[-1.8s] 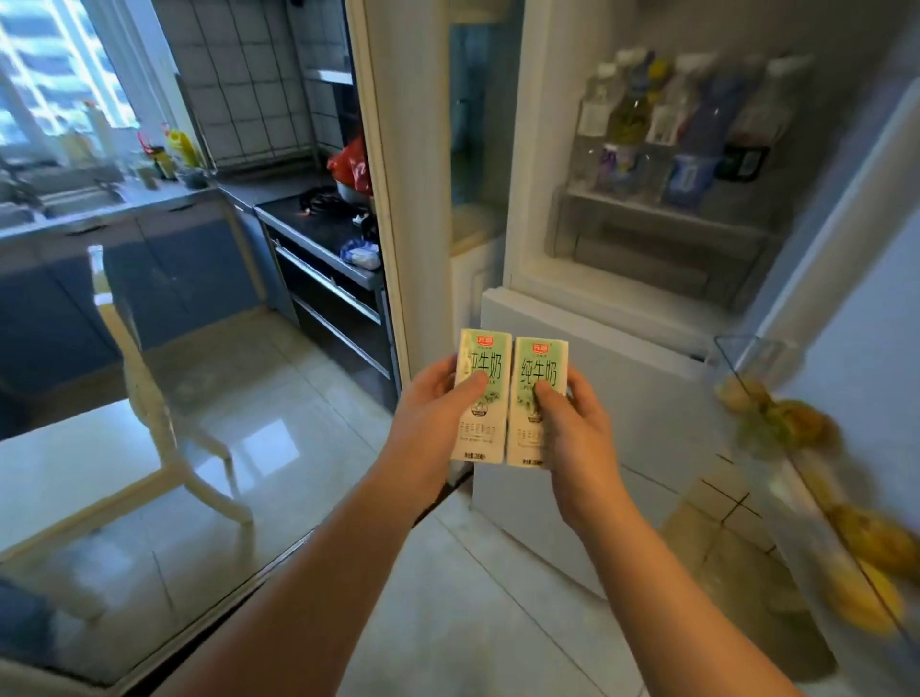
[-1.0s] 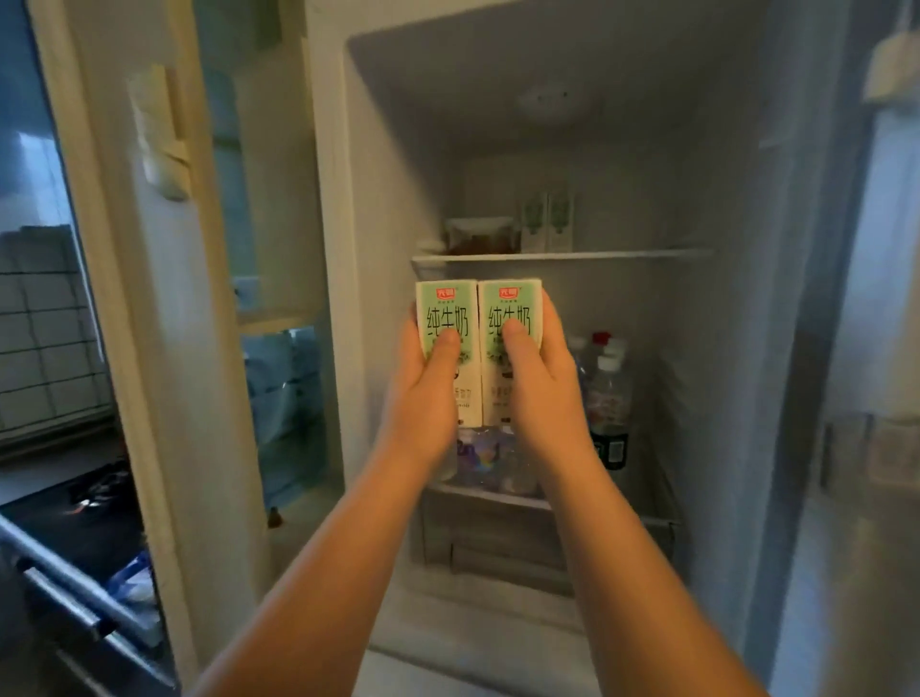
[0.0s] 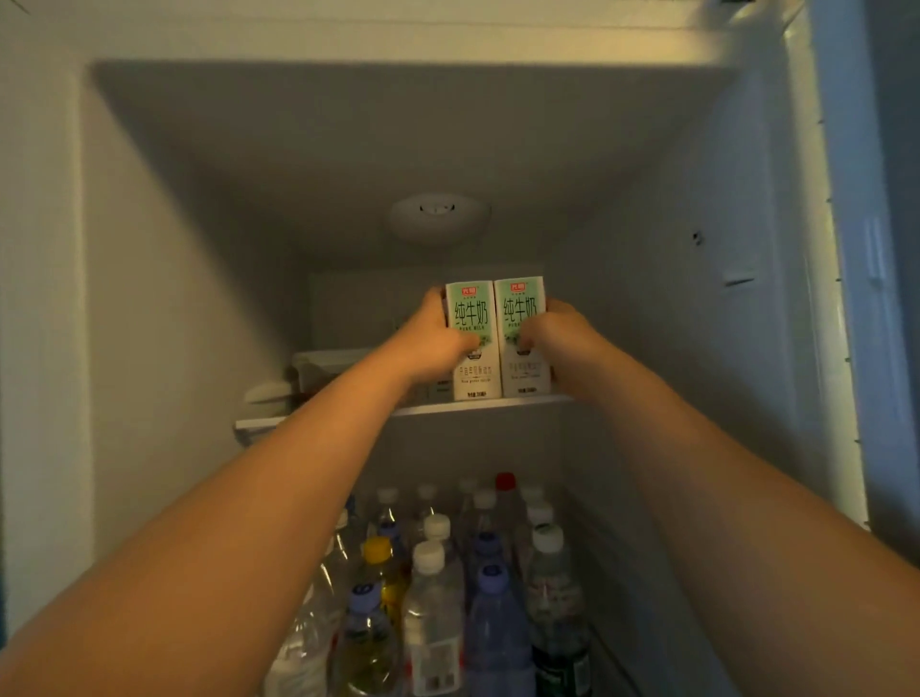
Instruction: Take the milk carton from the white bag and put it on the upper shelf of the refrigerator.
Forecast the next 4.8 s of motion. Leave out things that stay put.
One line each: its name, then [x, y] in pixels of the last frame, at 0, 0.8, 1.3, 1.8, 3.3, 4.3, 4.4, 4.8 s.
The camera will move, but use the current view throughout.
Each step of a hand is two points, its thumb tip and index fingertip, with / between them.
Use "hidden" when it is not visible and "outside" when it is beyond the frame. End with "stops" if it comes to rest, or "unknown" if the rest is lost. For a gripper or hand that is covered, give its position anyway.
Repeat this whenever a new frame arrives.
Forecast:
green and white milk carton: [473, 341] [476, 344] [473, 347] [474, 350] [560, 405] hidden hidden hidden
green and white milk carton: [523, 336] [511, 337] [505, 339] [500, 341] [619, 404] hidden hidden hidden
left hand: [475, 345]/[460, 296] [480, 354]/[477, 299] [478, 356]/[471, 315] [479, 354]/[470, 304] outside unknown
right hand: [522, 352]/[502, 323] [518, 371]/[519, 354] unknown

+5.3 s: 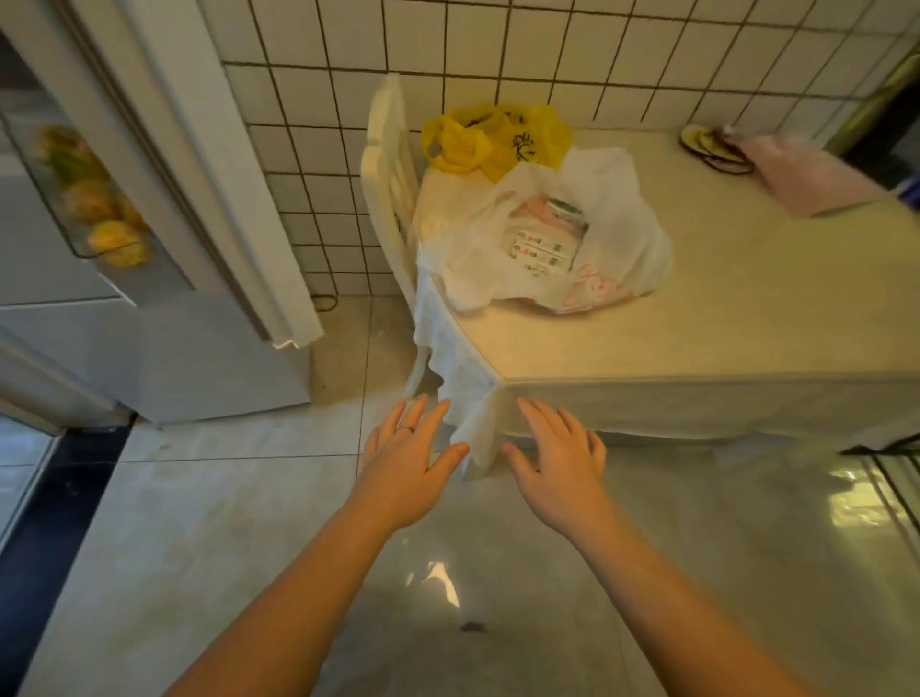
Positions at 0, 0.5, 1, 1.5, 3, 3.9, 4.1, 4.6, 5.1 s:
green and white milk carton: [536, 266] [536, 266] [536, 266] [554, 268] [547, 229] [435, 455] [319, 498] outside outside
green and white milk carton: [545, 241] [545, 241] [545, 241] [547, 238] [615, 180] [501, 411] [381, 450] outside outside
left hand: [462, 439]/[446, 394] [562, 336]/[544, 304] [551, 264]/[543, 248] [539, 278]/[537, 257] [542, 211]/[521, 208] [400, 418]/[439, 416] [269, 463]/[322, 454] outside outside
right hand: [505, 441]/[520, 395] [606, 325]/[613, 295] [580, 239]/[578, 220] [549, 246]/[544, 234] [622, 171]/[624, 170] [496, 387]/[493, 380] [374, 429]/[368, 424] outside outside

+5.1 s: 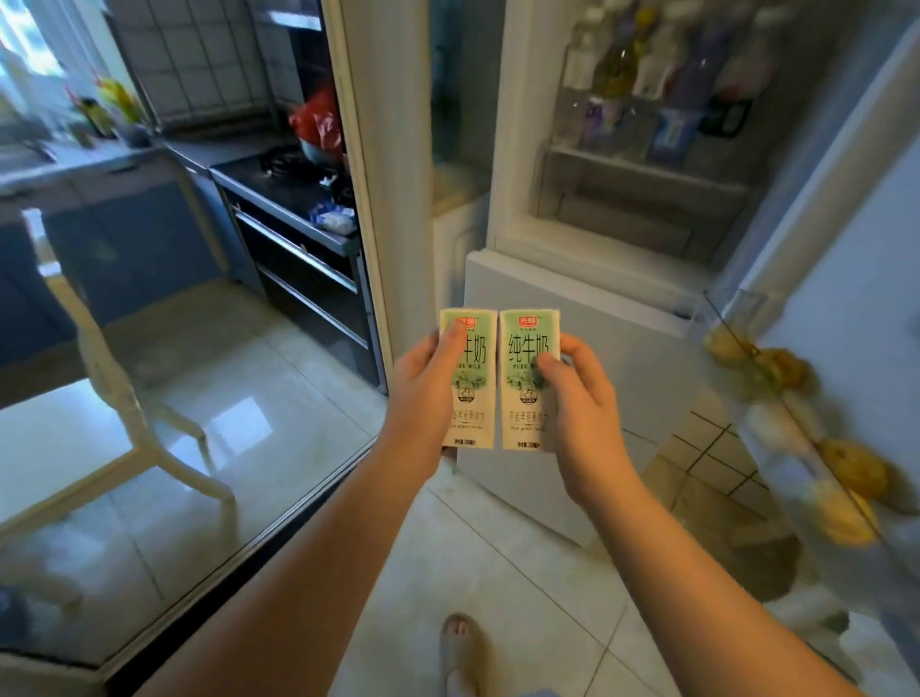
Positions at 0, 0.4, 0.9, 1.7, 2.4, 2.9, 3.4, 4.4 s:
green and white milk carton: [469, 378] [544, 88] outside outside outside outside outside outside
green and white milk carton: [529, 379] [592, 103] outside outside outside outside outside outside
left hand: [457, 326]/[483, 341] [532, 52]/[554, 71] outside outside outside outside outside outside
right hand: [541, 355]/[528, 350] [606, 91]/[592, 80] outside outside outside unknown

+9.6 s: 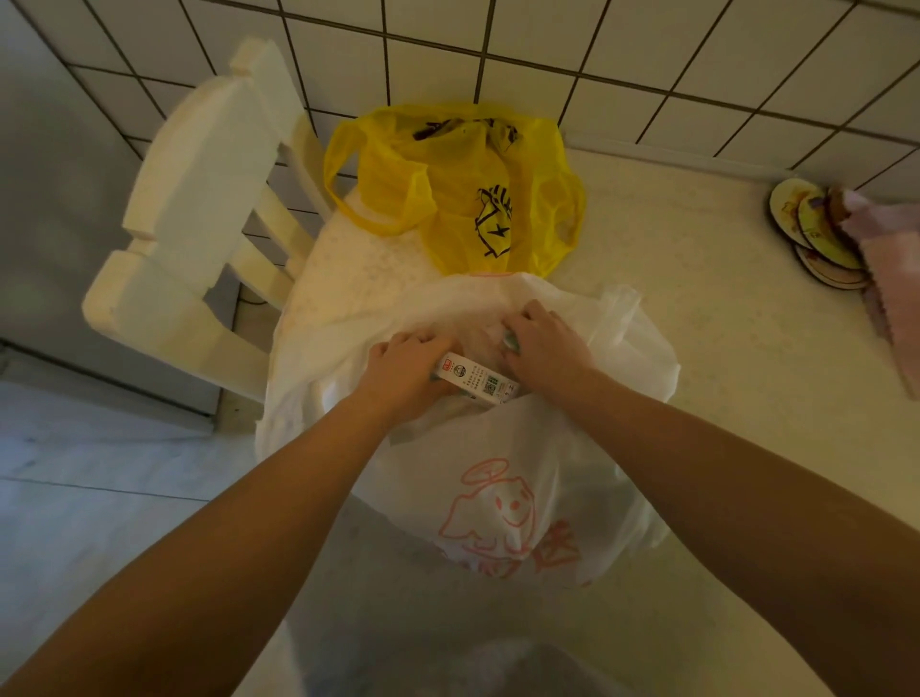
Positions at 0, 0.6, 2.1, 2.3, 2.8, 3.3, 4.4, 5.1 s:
green and white milk carton: [476, 379] [458, 391] outside outside outside hidden hidden hidden
green and white milk carton: [512, 342] [520, 339] outside outside outside outside hidden hidden
left hand: [463, 383]/[458, 358] [443, 395]/[437, 377] outside outside outside unknown
right hand: [496, 338]/[505, 321] [492, 334]/[517, 302] outside outside outside unknown

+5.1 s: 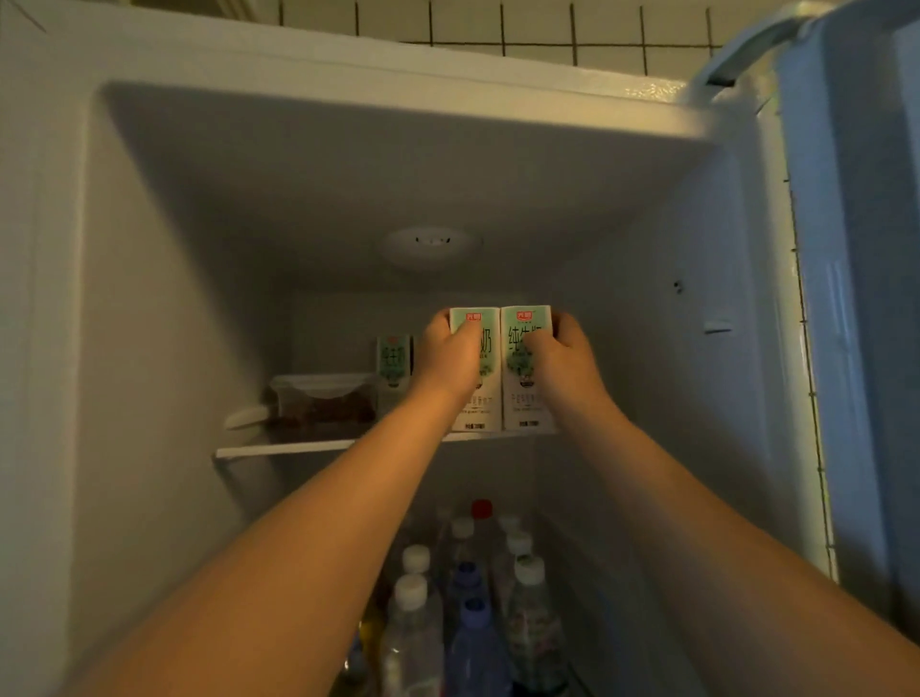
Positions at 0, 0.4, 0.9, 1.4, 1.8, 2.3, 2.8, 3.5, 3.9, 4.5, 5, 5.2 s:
green and white milk carton: [528, 368] [526, 370] [508, 373] [495, 371] [492, 372] [496, 367] [496, 367] [496, 367] hidden hidden hidden hidden
left hand: [476, 326]/[490, 324] [478, 370]/[480, 333] [476, 373]/[473, 337] [466, 370]/[458, 327] [462, 367]/[458, 325] [465, 370]/[448, 334] [444, 481]/[414, 415] unknown
right hand: [531, 333]/[525, 317] [517, 403]/[510, 374] [503, 394]/[502, 378] [490, 389]/[500, 377] [489, 388]/[500, 374] [489, 369]/[508, 359] [525, 474]/[541, 422] outside unknown

